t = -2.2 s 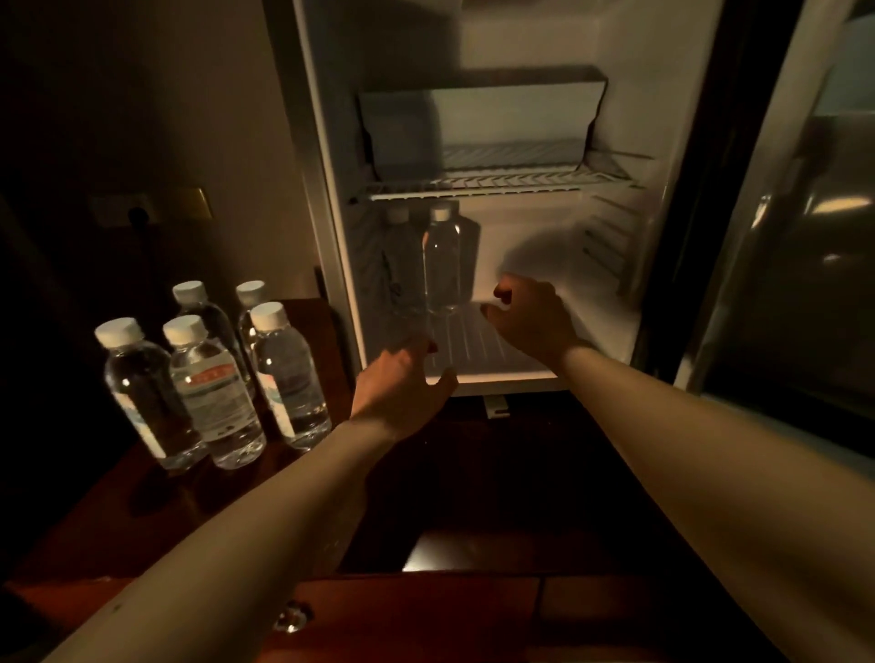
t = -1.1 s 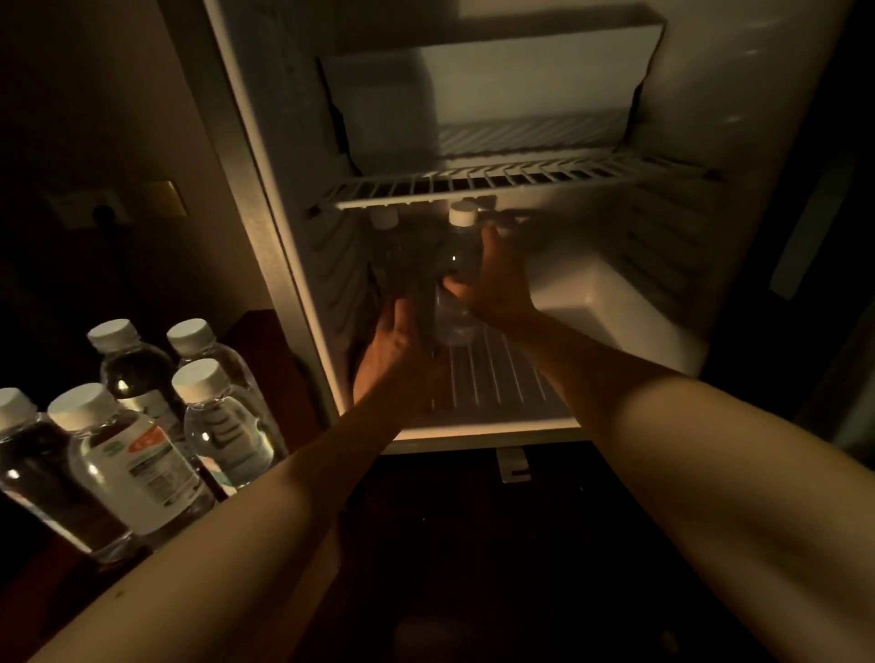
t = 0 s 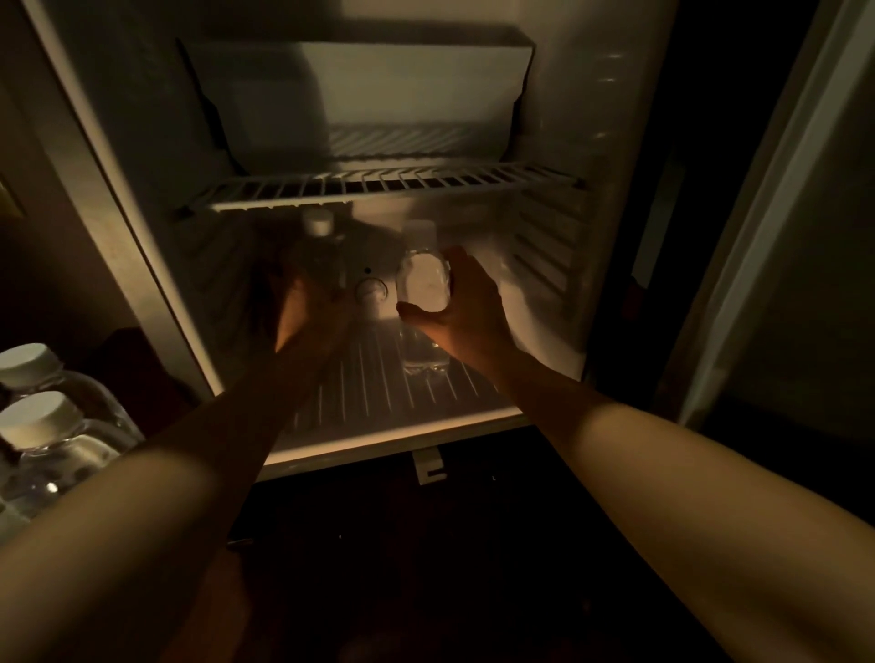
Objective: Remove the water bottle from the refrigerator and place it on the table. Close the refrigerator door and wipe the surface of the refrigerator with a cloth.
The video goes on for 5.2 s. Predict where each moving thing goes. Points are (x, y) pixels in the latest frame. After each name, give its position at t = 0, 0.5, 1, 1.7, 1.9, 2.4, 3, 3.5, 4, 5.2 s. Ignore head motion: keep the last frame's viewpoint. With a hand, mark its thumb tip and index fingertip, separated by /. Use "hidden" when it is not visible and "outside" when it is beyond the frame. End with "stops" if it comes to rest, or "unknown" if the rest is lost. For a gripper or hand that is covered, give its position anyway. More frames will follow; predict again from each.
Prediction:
clear water bottle with white cap: hidden (338, 332) (269, 493) outside outside outside outside outside stops
clear water bottle with white cap: (424, 298) (405, 327) (358, 418) outside outside outside outside stops
right hand: (394, 311)/(430, 263) (363, 335)/(406, 271) (290, 442)/(357, 336) outside outside outside outside outside/(89, 507) (435, 516)/(458, 445) outside

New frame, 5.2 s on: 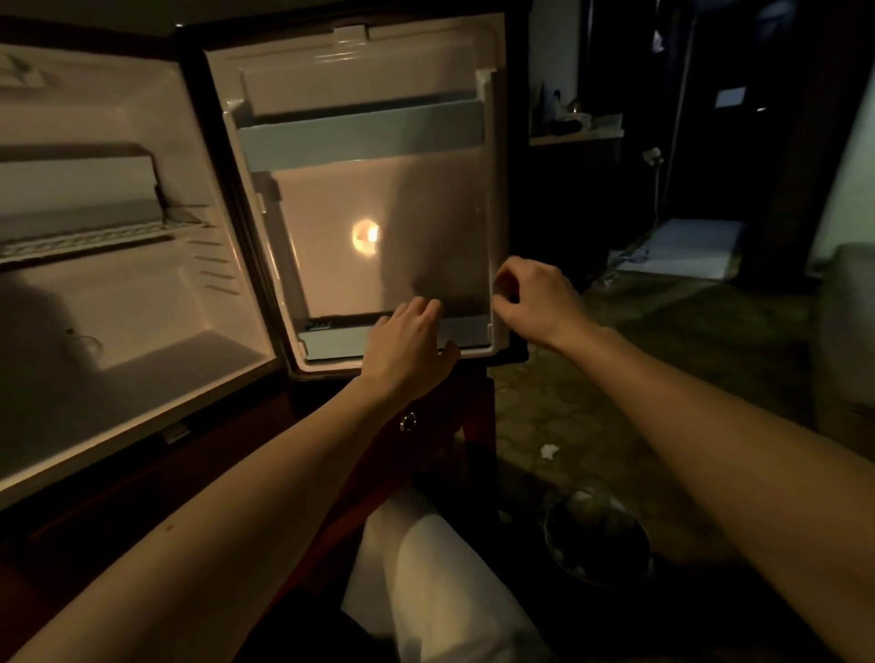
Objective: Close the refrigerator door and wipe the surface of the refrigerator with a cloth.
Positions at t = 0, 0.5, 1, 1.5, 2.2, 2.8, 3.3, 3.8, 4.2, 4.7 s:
mini refrigerator door: (372, 198) (373, 194) (373, 199) (278, 239) (59, 230) (63, 234) (82, 236) stops
left hand: (457, 339)/(444, 313) (472, 338)/(462, 311) (452, 327)/(436, 312) (261, 430)/(246, 429) outside outside (16, 515)/outside (209, 420)/(181, 400) (328, 376)/(304, 351) (366, 351)/(347, 328)
right hand: (491, 296)/(496, 282) (500, 305)/(516, 286) (495, 313)/(523, 272) (363, 434)/(422, 347) outside/(28, 424) outside outside (253, 399)/(240, 366) (364, 358)/(356, 336) (368, 337)/(364, 323)

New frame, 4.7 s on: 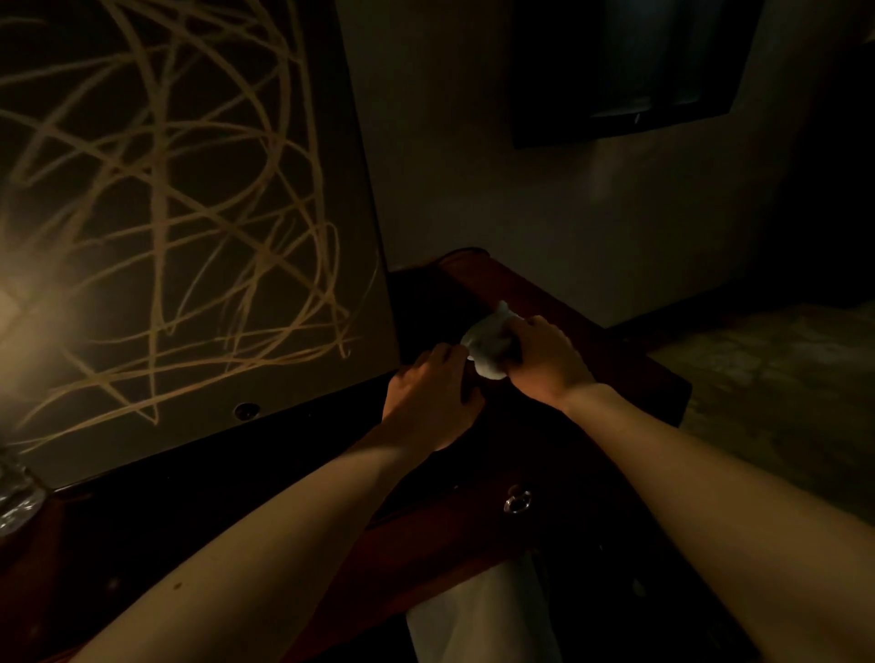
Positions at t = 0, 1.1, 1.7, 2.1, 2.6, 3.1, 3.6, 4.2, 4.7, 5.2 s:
light blue cloth: (492, 342) (189, 387) (95, 305) outside outside outside outside outside outside (68, 57)
left hand: (483, 378)/(466, 336) (106, 398)/(86, 375) (43, 444)/(31, 399) (29, 452)/(24, 406) (47, 456)/(50, 430) (72, 455)/(76, 433) (116, 434)/(118, 406) (100, 445)/(112, 419) (150, 443)/(153, 411) (169, 419)/(171, 388)
right hand: (495, 351)/(497, 325) (100, 396)/(127, 339) outside/(33, 262) outside outside outside outside outside outside (29, 146)/outside

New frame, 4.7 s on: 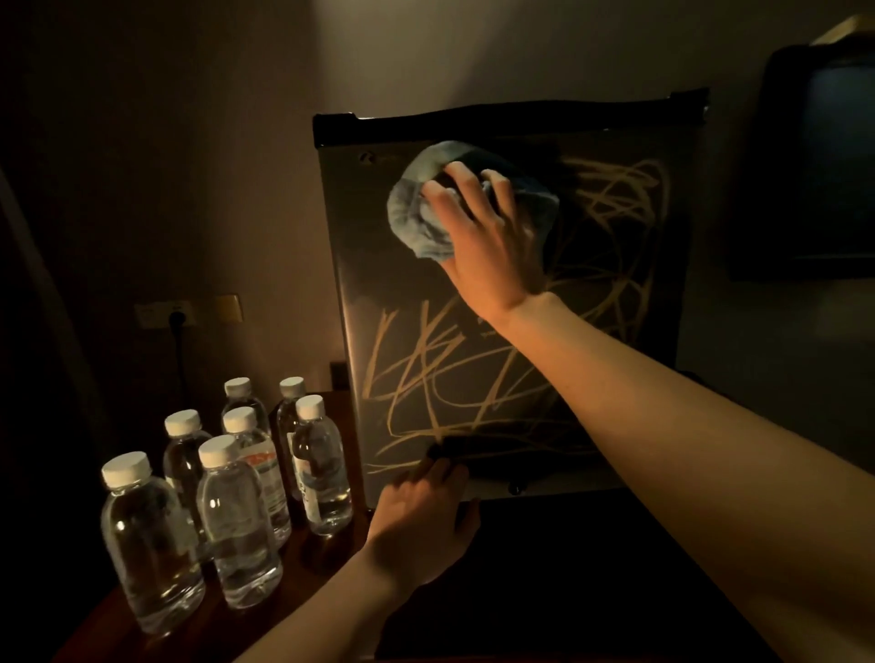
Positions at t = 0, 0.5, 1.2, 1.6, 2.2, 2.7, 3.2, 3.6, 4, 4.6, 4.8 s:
light blue cloth: (462, 202) (500, 221) (581, 198) (534, 210) (552, 201) (618, 226) (657, 224) (576, 238) (608, 185) (427, 244) (416, 294)
left hand: (479, 496)/(471, 468) (500, 480)/(490, 453) (515, 487)/(507, 453) (529, 484)/(519, 455) (515, 487)/(509, 467) (537, 487)/(527, 463) (564, 496)/(553, 470) (536, 497)/(525, 470) (520, 493)/(511, 471) (457, 507)/(451, 479) (447, 517)/(440, 499)
right hand: (445, 254)/(436, 189) (474, 275)/(474, 212) (534, 236)/(558, 173) (518, 261)/(510, 198) (529, 254)/(524, 189) (587, 281)/(602, 215) (635, 270)/(651, 207) (583, 271)/(560, 228) (580, 232)/(591, 172) (433, 286)/(398, 248) (418, 319)/(383, 305)

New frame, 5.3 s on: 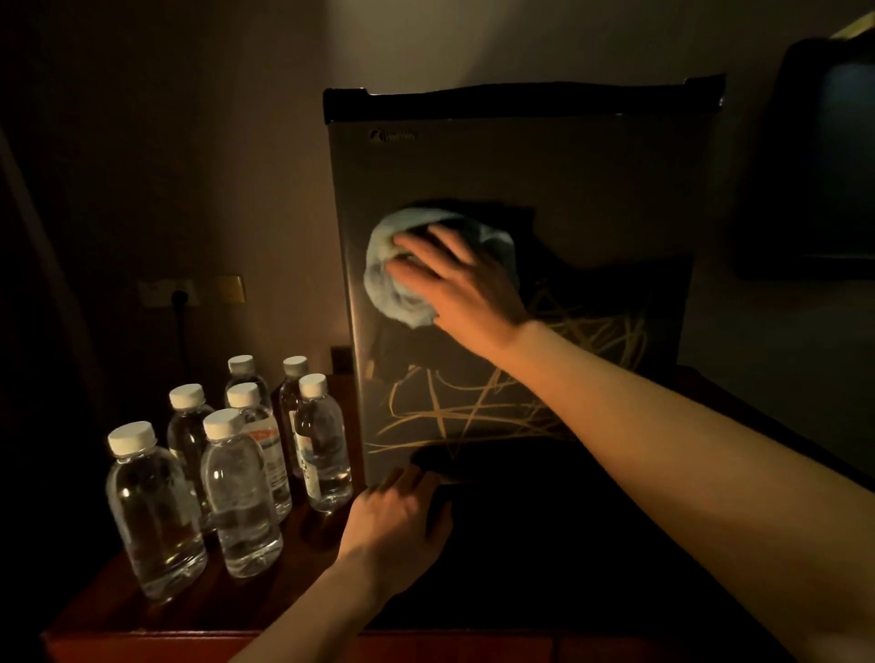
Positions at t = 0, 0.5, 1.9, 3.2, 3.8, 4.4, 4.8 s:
light blue cloth: (431, 265) (423, 383) (396, 394) (458, 330) (489, 393) (508, 387) (532, 357)
left hand: (455, 499)/(446, 476) (451, 513)/(436, 504) (441, 527)/(425, 521) (439, 507)/(424, 500) (465, 500)/(446, 491) (472, 503)/(452, 499) (479, 509)/(463, 501)
right hand: (436, 289)/(402, 271) (416, 392)/(392, 393) (389, 406)/(368, 402) (465, 344)/(431, 328) (482, 413)/(458, 388) (496, 401)/(477, 379) (526, 379)/(505, 347)

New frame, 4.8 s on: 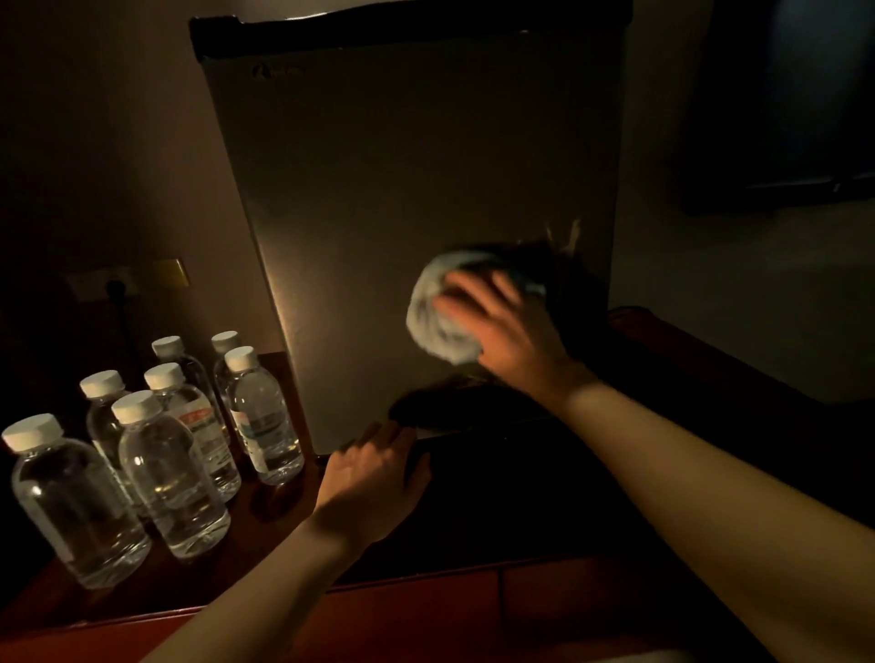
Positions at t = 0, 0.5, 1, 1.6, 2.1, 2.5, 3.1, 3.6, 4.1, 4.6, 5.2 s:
light blue cloth: (465, 306) (478, 380) (545, 224) (554, 386) (568, 346) (579, 308) (545, 411) (475, 389) (354, 431) (567, 393) (680, 410)
left hand: (425, 463)/(408, 457) (445, 458)/(429, 448) (463, 451)/(450, 433) (474, 459)/(459, 446) (481, 460)/(465, 445) (491, 459)/(478, 442) (453, 463)/(441, 444) (441, 476)/(432, 462) (341, 492)/(328, 488) (463, 461)/(449, 450) (500, 416)/(483, 400)
right hand: (461, 330)/(437, 299) (474, 396)/(447, 380) (539, 269)/(531, 207) (551, 395)/(526, 376) (563, 366)/(555, 327) (578, 332)/(569, 292) (544, 416)/(515, 399) (473, 399)/(451, 386) (352, 463)/(335, 452) (571, 408)/(550, 407) (659, 381)/(664, 385)

